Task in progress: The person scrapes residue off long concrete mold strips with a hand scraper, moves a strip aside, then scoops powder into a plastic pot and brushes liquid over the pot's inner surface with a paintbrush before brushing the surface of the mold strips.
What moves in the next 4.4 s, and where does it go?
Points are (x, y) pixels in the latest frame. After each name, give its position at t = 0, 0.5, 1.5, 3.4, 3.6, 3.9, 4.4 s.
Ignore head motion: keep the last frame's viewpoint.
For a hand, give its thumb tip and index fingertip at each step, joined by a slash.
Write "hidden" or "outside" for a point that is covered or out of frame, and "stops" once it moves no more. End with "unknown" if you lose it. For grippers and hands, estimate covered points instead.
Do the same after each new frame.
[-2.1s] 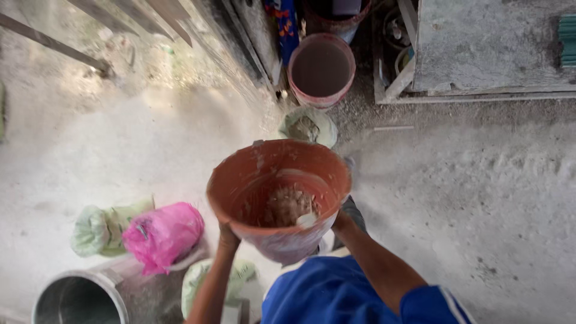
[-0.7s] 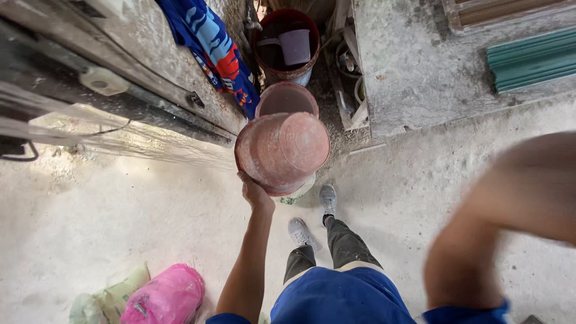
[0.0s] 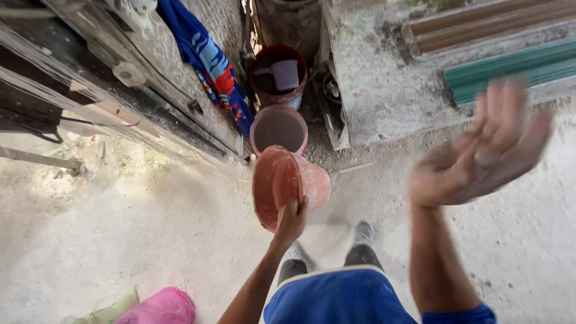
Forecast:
terracotta-colored plastic pot: (288, 187) (378, 199) (290, 257) (329, 206) (352, 195) (360, 201) (344, 188)
left hand: (306, 195)/(300, 206) (365, 197)/(358, 196) (302, 197)/(309, 206) (327, 195)/(322, 198) (356, 199)/(346, 192) (343, 189)/(331, 184) (360, 204)/(351, 185)
right hand: (455, 148)/(501, 106) (370, 184)/(367, 167) (317, 215)/(304, 194) (427, 87)/(433, 58) (353, 153)/(343, 146) (358, 161)/(355, 140) (363, 158)/(344, 153)

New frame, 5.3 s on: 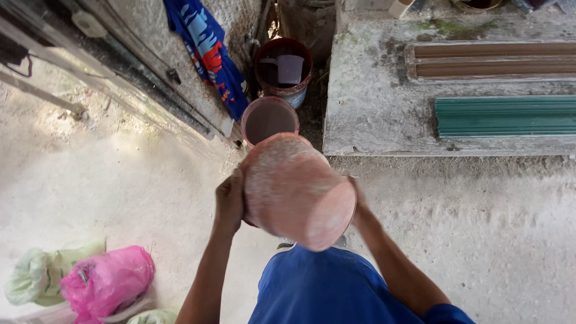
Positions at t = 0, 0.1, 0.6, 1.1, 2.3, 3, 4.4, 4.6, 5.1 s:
terracotta-colored plastic pot: (295, 191) (277, 191) (287, 172) (381, 149) (373, 67) (400, 51) stops
dark-bristled paintbrush with pale handle: hidden hidden hidden hidden hidden hidden (502, 37) (518, 53) outside
left hand: (241, 174)/(249, 187) (224, 175)/(236, 175) (221, 172)/(237, 169) (308, 189)/(301, 183) (326, 129)/(331, 134) (468, 106)/(456, 108) outside (516, 1)/(507, 1) (483, 64)/(473, 70)
right hand: (345, 175)/(333, 181) (322, 169)/(301, 173) (335, 157)/(314, 161) (404, 173)/(391, 169) (472, 130)/(460, 135) (571, 68)/(560, 75) (504, 44)/(508, 47) (524, 69)/(531, 75) outside

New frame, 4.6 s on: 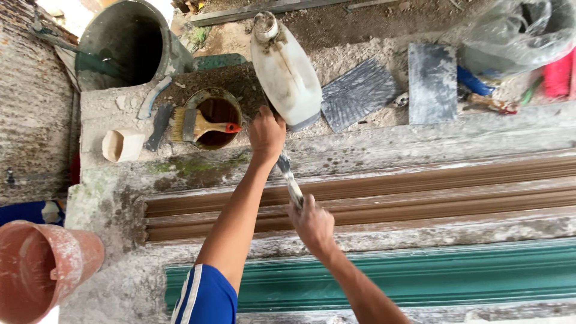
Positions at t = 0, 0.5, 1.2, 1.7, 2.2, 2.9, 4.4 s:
terracotta-colored plastic pot: (43, 270) (43, 270) (5, 272) (0, 289) outside outside outside
dark-bristled paintbrush with pale handle: (290, 178) (371, 226) (89, 262) (129, 254) (147, 281) (156, 274) (153, 267)
left hand: (279, 114)/(268, 115) (259, 188)/(252, 193) (89, 274)/(87, 266) (85, 298)/(82, 282) (64, 287)/(65, 268) (68, 289)/(77, 272) (72, 288)/(85, 271)
right hand: (292, 202)/(306, 205) (342, 237)/(335, 249) (92, 291)/(104, 260) (130, 261)/(137, 257) (145, 281)/(151, 276) (151, 295)/(158, 282) (149, 286)/(159, 284)

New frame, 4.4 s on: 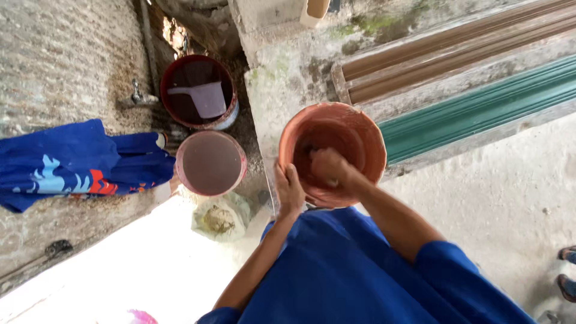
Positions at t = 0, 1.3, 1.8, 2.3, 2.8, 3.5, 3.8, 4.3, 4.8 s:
terracotta-colored plastic pot: (332, 155) (321, 166) (354, 189) (379, 176) (390, 173) (391, 171) (383, 176) (381, 188) (344, 192)
dark-bristled paintbrush with pale handle: (312, 152) (321, 152) (330, 154) (339, 155) (295, 177) (305, 164) (300, 172) (296, 176) (303, 167)
left hand: (288, 159)/(281, 150) (298, 160)/(296, 141) (320, 209)/(330, 182) (327, 173)/(330, 140) (327, 166)/(326, 134) (327, 164)/(324, 131) (323, 168)/(320, 133) (312, 190)/(306, 163) (291, 212)/(266, 191)
right hand: (319, 167)/(321, 167) (325, 173)/(324, 165) (325, 180)/(324, 168) (333, 169)/(331, 151) (313, 181)/(302, 168) (318, 178)/(311, 164) (313, 182)/(308, 164) (302, 189)/(298, 170) (301, 191)/(301, 173)

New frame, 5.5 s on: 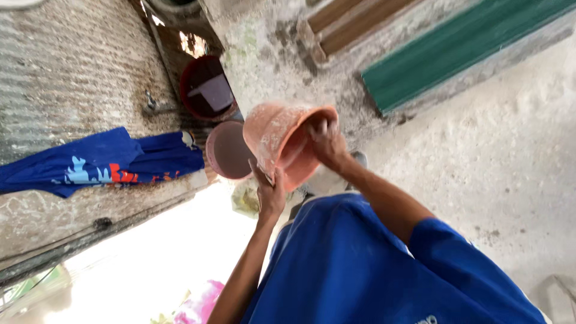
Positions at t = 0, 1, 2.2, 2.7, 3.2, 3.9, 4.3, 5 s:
terracotta-colored plastic pot: (289, 144) (281, 139) (278, 137) (277, 136) (279, 134) (283, 119) (289, 117) (289, 114)
dark-bristled paintbrush with pale handle: (311, 128) (278, 156) (282, 158) (297, 163) (297, 134) (309, 132) (315, 131) (306, 145)
left hand: (285, 167)/(254, 158) (273, 174)/(250, 166) (277, 171)/(260, 163) (274, 161)/(245, 157) (275, 163)/(247, 160) (282, 161)/(251, 146) (275, 150)/(262, 142) (279, 146)/(255, 126)
right hand: (313, 145)/(307, 133) (287, 160)/(280, 152) (304, 169)/(292, 160) (323, 158)/(317, 142) (303, 161)/(298, 146) (322, 148)/(317, 141) (322, 147)/(320, 140) (317, 148)/(315, 143)

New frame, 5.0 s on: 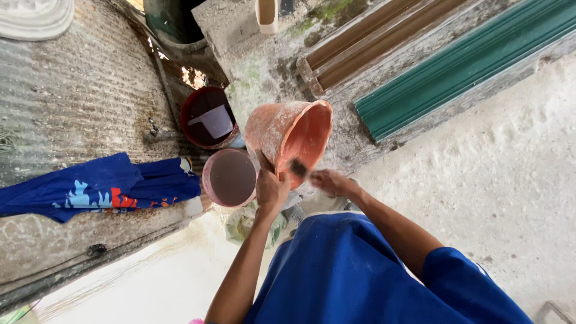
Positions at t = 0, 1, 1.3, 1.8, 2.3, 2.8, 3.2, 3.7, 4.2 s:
terracotta-colored plastic pot: (289, 141) (290, 143) (290, 150) (301, 144) (305, 138) (306, 136) (301, 139) (301, 138) (299, 142)
dark-bristled paintbrush with pale handle: (303, 171) (328, 149) (327, 155) (332, 148) (303, 177) (313, 167) (330, 153) (313, 175) (335, 164)
left hand: (279, 171)/(257, 152) (290, 179)/(255, 162) (280, 185)/(253, 159) (298, 180)/(268, 152) (289, 175)/(272, 164) (296, 170)/(276, 149) (294, 177)/(279, 168) (295, 180)/(287, 188) (300, 184)/(293, 195)
right hand: (314, 174)/(312, 169) (330, 168)/(327, 153) (333, 173)/(329, 159) (333, 173)/(331, 160) (319, 183)/(312, 176) (328, 179)/(321, 170) (333, 173)/(331, 166) (326, 187)/(324, 180) (333, 187)/(338, 174)

